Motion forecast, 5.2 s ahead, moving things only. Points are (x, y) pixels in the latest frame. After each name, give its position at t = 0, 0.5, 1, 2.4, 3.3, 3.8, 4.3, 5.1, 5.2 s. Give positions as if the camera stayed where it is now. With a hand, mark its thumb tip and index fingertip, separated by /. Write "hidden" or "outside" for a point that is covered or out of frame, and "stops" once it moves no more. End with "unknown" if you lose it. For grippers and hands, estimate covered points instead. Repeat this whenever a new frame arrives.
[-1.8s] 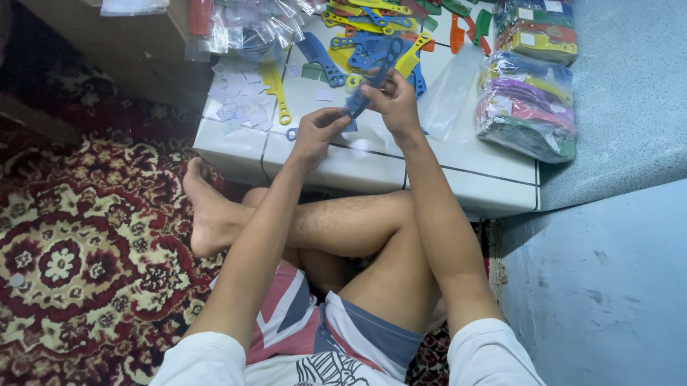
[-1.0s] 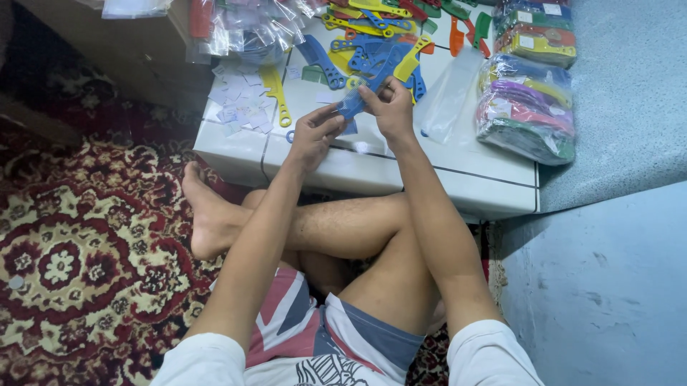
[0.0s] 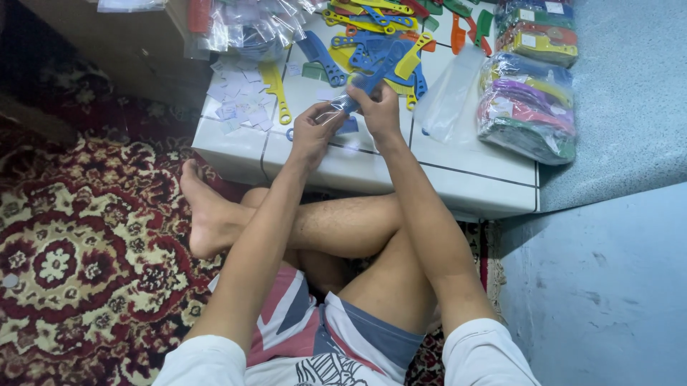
blue plastic comb: hidden hidden hidden hidden hidden hidden (387, 81) (379, 105) (378, 106)
clear plastic sleeve: hidden hidden hidden (435, 81) (340, 74) (323, 100) (330, 104) stops
left hand: (343, 114)/(338, 102) (340, 112)/(334, 100) (338, 104)/(337, 92) (337, 105)/(343, 100) (355, 119)/(352, 110) (342, 115)/(328, 101) (348, 119)/(333, 96) (340, 113)/(327, 101) (338, 111)/(328, 99)
right hand: (343, 84)/(352, 88) (334, 90)/(344, 94) (350, 88)/(356, 84) (425, 93)/(436, 69) (346, 79)/(353, 76) (388, 94)/(384, 71) (396, 84)/(390, 76) (381, 108)/(382, 107) (380, 113)/(382, 108)

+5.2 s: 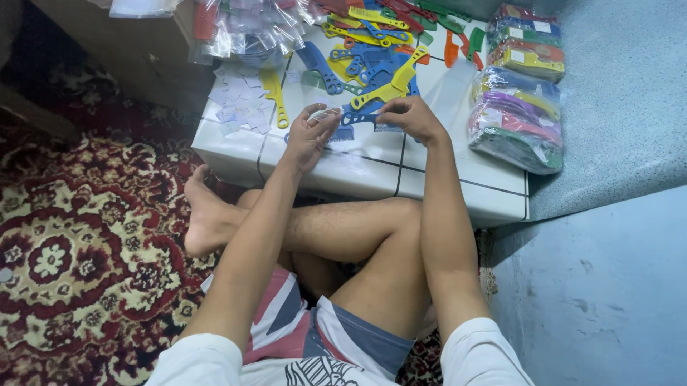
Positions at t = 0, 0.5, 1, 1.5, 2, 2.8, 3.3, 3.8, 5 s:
blue plastic comb: (372, 114) (369, 116) (369, 114) (365, 126) (362, 126) (358, 102) (361, 99) (363, 96) (366, 88)
clear plastic sleeve: (325, 114) (322, 111) (321, 109) (319, 110) (320, 111) (359, 84) (363, 85) stops
left hand: (334, 117)/(324, 106) (332, 111)/(323, 103) (329, 108)/(322, 103) (333, 111)/(324, 103) (334, 111)/(325, 103) (357, 138)/(346, 110) (359, 136)/(350, 116) (354, 135)/(348, 110) (338, 120)/(338, 103)
right hand: (374, 120)/(376, 116) (373, 120)/(375, 113) (374, 118)/(376, 113) (364, 128)/(367, 119) (363, 130)/(366, 122) (354, 105)/(362, 89) (351, 98)/(359, 96) (354, 109)/(364, 95) (347, 109)/(357, 105)

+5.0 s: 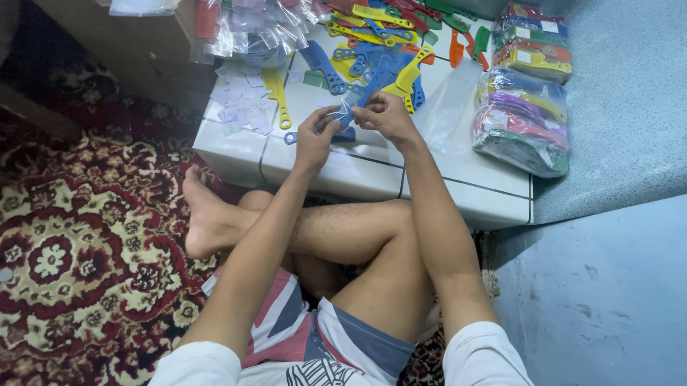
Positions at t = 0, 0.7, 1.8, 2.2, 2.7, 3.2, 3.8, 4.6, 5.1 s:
blue plastic comb: (369, 89) (362, 89) (385, 22) outside hidden hidden hidden hidden hidden
clear plastic sleeve: (366, 90) (362, 86) (385, 19) outside hidden hidden hidden hidden hidden
clear plastic sleeve: hidden hidden hidden hidden (432, 114) (433, 112) (350, 95) (327, 112) (327, 116)
left hand: (341, 121)/(341, 104) (346, 119)/(338, 103) (350, 126)/(349, 120) (349, 126)/(346, 120) (349, 127)/(348, 119) (348, 126)/(347, 118) (356, 125)/(353, 114) (346, 123)/(334, 108) (341, 120)/(333, 112)
right hand: (350, 110)/(360, 106) (342, 118)/(352, 112) (377, 57)/(398, 39) outside (432, 115)/(447, 88) (437, 112)/(444, 102) (360, 85)/(363, 80) (370, 123)/(373, 103) (368, 128)/(377, 116)

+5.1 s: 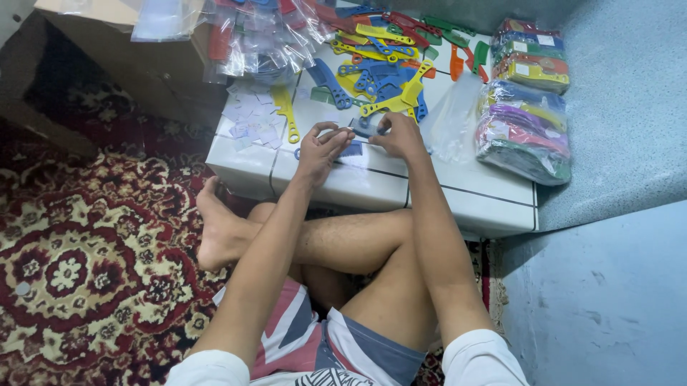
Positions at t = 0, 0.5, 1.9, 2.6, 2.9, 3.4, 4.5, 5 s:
blue plastic comb: (371, 127) (382, 122) (378, 146) (367, 141) (360, 134) (346, 125) (357, 96) (365, 100)
clear plastic sleeve: (333, 131) (330, 131) (327, 130) (330, 127) (329, 120) (331, 108) (357, 90) (367, 93)
left hand: (346, 134)/(338, 126) (343, 132)/(336, 125) (339, 130)/(334, 124) (350, 134)/(342, 125) (346, 130)/(338, 123) (352, 134)/(347, 126) (357, 133)/(352, 125) (355, 136)/(353, 130)
right hand: (372, 141)/(380, 130) (373, 116)/(380, 107) (366, 145)/(362, 141) (355, 141)/(355, 133) (365, 149)/(367, 140) (349, 133)/(351, 120) (355, 128)/(362, 118) (362, 116)/(371, 104)

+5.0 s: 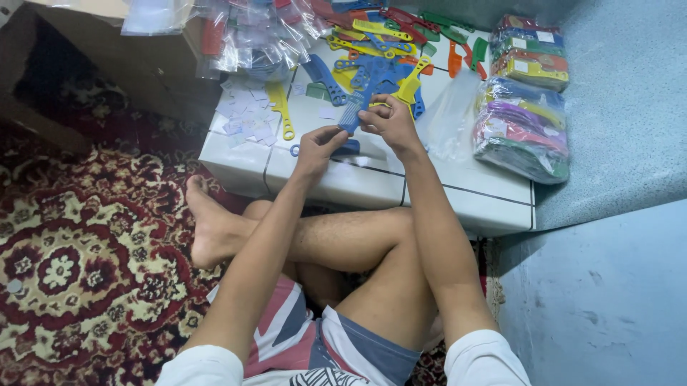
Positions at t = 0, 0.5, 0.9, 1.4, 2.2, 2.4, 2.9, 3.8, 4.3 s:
blue plastic comb: (361, 96) (364, 97) (362, 92) (359, 93) (355, 86) (349, 91) (348, 89) outside hidden
clear plastic sleeve: (363, 89) (364, 92) (364, 86) (359, 91) (353, 87) (349, 90) (347, 90) outside hidden
left hand: (351, 133)/(349, 127) (344, 130)/(340, 118) (343, 132)/(337, 115) (340, 127)/(336, 113) (335, 127)/(329, 108) (332, 126)/(326, 108) (329, 122)/(328, 116) (342, 134)/(347, 132) (346, 134)/(350, 129)
right hand: (358, 112)/(367, 100) (349, 122)/(360, 111) (349, 118)/(360, 107) (342, 123)/(352, 116) (337, 114)/(347, 111) (331, 120)/(339, 116) (326, 121)/(331, 124) outside (425, 109)/(439, 90)

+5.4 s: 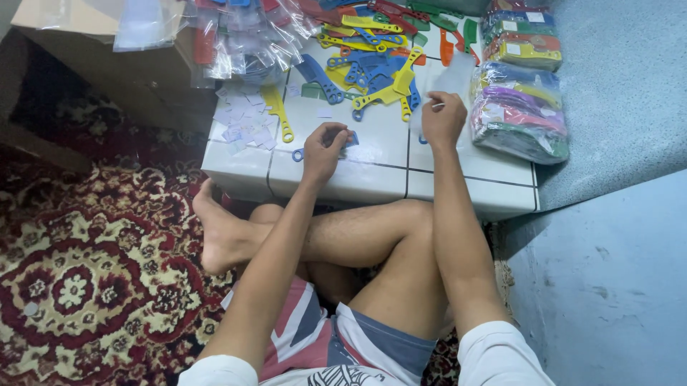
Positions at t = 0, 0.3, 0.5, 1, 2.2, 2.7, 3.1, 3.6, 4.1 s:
clear plastic sleeve: (429, 107) (349, 112) (342, 135) (333, 128) (332, 120) stops
blue plastic comb: hidden hidden hidden (400, 101) (362, 109) (339, 186) hidden hidden hidden
yellow plastic comb: (379, 96) (379, 96) (379, 96) (379, 96) (365, 87) stops
left hand: (346, 132)/(348, 127) (353, 130)/(353, 125) (341, 125)/(347, 122) (341, 133)/(333, 114) (341, 126)/(335, 111) (344, 128)/(341, 115) stops
right hand: (431, 105)/(428, 96) (358, 98)/(359, 89) (375, 91)/(378, 91) (391, 112)/(398, 96) (377, 93)/(373, 94) (344, 119)/(343, 111) (359, 148)/(360, 157) (305, 220)/(310, 215) (309, 217)/(309, 215)

